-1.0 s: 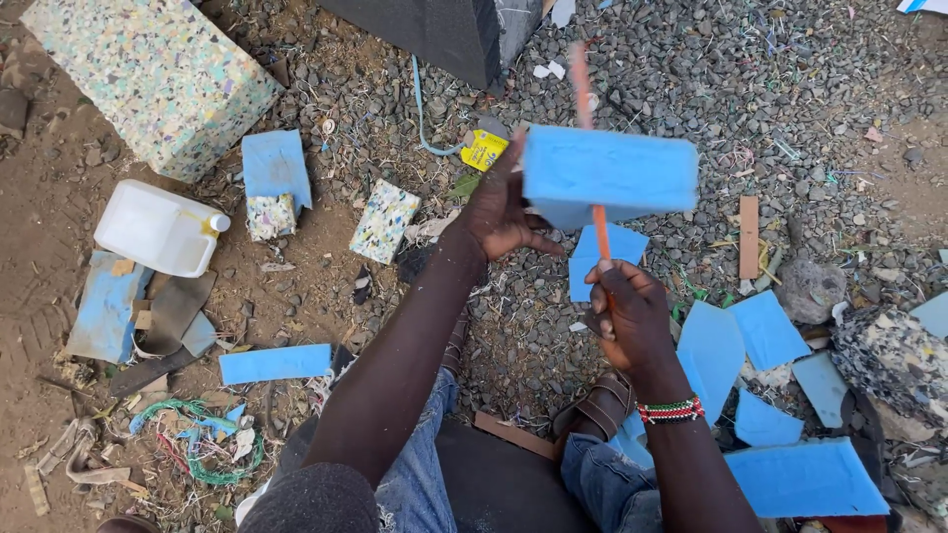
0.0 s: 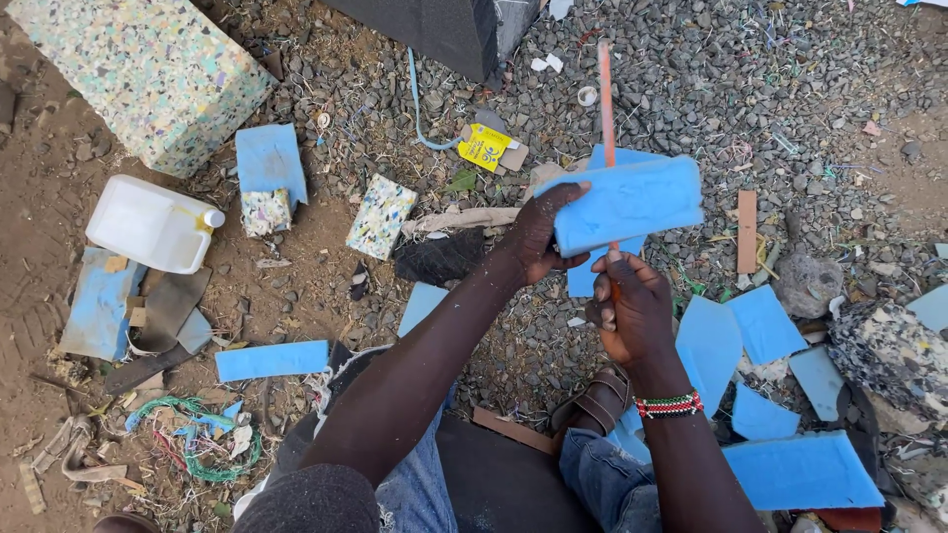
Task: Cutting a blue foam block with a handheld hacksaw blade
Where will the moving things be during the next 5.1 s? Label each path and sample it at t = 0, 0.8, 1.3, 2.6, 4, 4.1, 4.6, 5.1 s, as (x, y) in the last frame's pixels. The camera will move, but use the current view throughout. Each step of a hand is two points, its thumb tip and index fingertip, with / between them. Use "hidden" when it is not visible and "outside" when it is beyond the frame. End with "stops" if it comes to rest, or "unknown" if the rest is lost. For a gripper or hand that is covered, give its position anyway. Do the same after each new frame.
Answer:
blue foam block: (622, 204) (544, 144) (509, 110) (495, 106) (553, 156) (563, 156) (581, 184) (585, 187)
orange hacksaw blade: (609, 160) (527, 214) (512, 240) (498, 242) (654, 157) (674, 158) (638, 187) (614, 198)
thin blue foam slice: hidden hidden hidden hidden hidden hidden (894, 187) (927, 168)
left hand: (588, 189)/(584, 198) (492, 124)/(509, 138) (458, 111)/(474, 121) (450, 113)/(466, 120) (509, 121)/(518, 139) (503, 119)/(529, 148) (544, 147)/(547, 171) (558, 152)/(554, 165)
right hand: (612, 255)/(591, 268) (543, 287)/(529, 308) (532, 297)/(515, 319) (519, 301)/(504, 324) (610, 251)/(589, 257) (624, 248)/(607, 247) (630, 243)/(607, 245) (595, 253)/(576, 265)

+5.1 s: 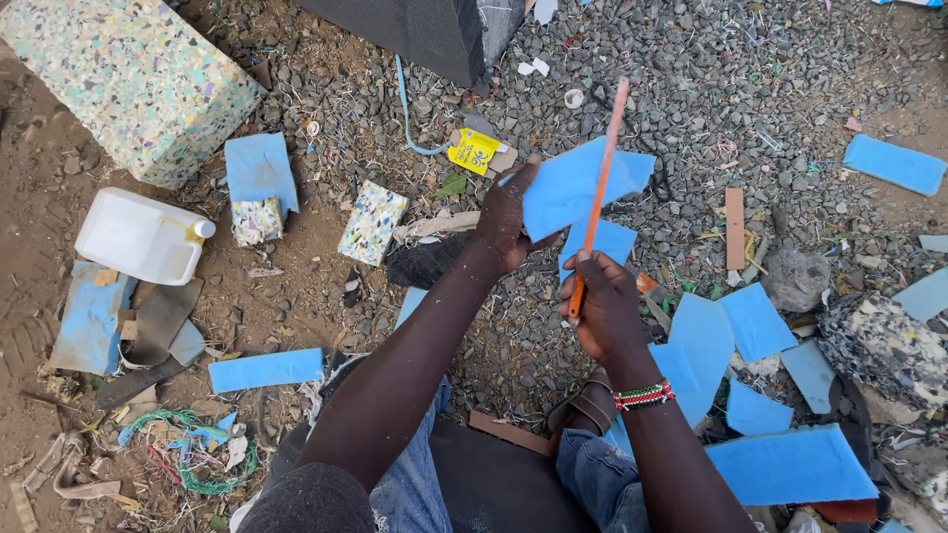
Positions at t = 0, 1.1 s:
blue foam block: (570, 188) (527, 176)
orange hacksaw blade: (598, 198) (558, 167)
left hand: (541, 155)/(539, 167) (520, 165)/(511, 169)

